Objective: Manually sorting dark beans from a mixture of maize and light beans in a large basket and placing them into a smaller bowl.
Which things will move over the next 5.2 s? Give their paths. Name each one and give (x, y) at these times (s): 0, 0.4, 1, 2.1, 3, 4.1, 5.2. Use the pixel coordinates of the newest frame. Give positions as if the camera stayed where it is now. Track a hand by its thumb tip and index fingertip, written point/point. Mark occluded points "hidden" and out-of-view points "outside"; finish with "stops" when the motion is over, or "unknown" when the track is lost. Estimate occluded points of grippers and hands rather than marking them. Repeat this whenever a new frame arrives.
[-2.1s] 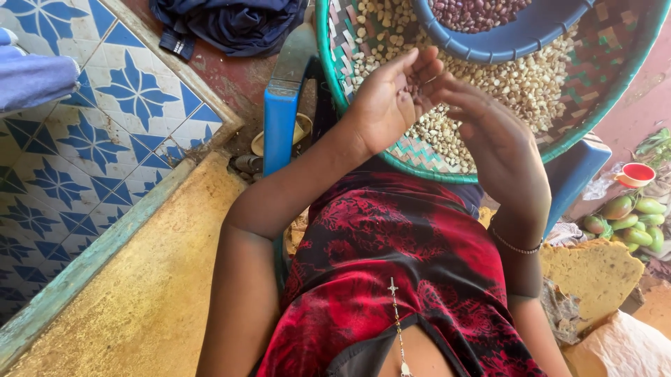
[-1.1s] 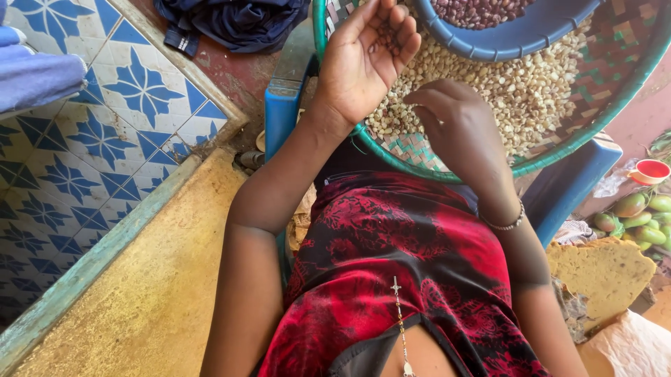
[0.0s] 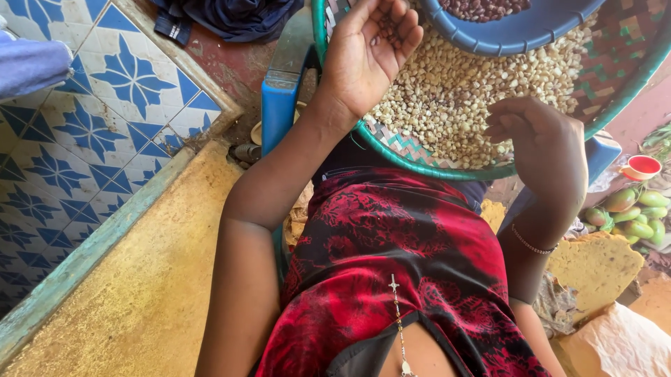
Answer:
handful of dark beans: (388, 31) (388, 31) (387, 32) (390, 32) (390, 32) (392, 33) (410, 54)
left hand: outside/(393, 2) outside/(394, 3) outside/(393, 4) outside outside outside (402, 16)/(419, 17)
right hand: (513, 118)/(494, 114) (499, 109)/(477, 98) (511, 92)/(490, 90) (471, 91)/(454, 86) (438, 111)/(444, 109) (439, 93)/(435, 94) (430, 111)/(434, 77)

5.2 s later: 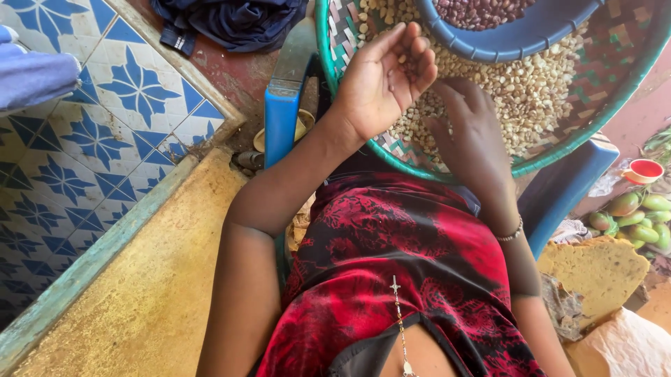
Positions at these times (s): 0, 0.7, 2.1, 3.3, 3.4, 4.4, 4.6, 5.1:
handful of dark beans: (408, 63) (392, 45) stops
left hand: (400, 28)/(416, 28) (381, 12)/(397, 12) stops
right hand: (428, 117)/(432, 85) (505, 160)/(482, 155) (451, 149)/(463, 119) (487, 130)/(474, 120) (472, 128)/(462, 122) (449, 117)/(440, 112) (442, 124)/(436, 111) (436, 122)/(436, 117)

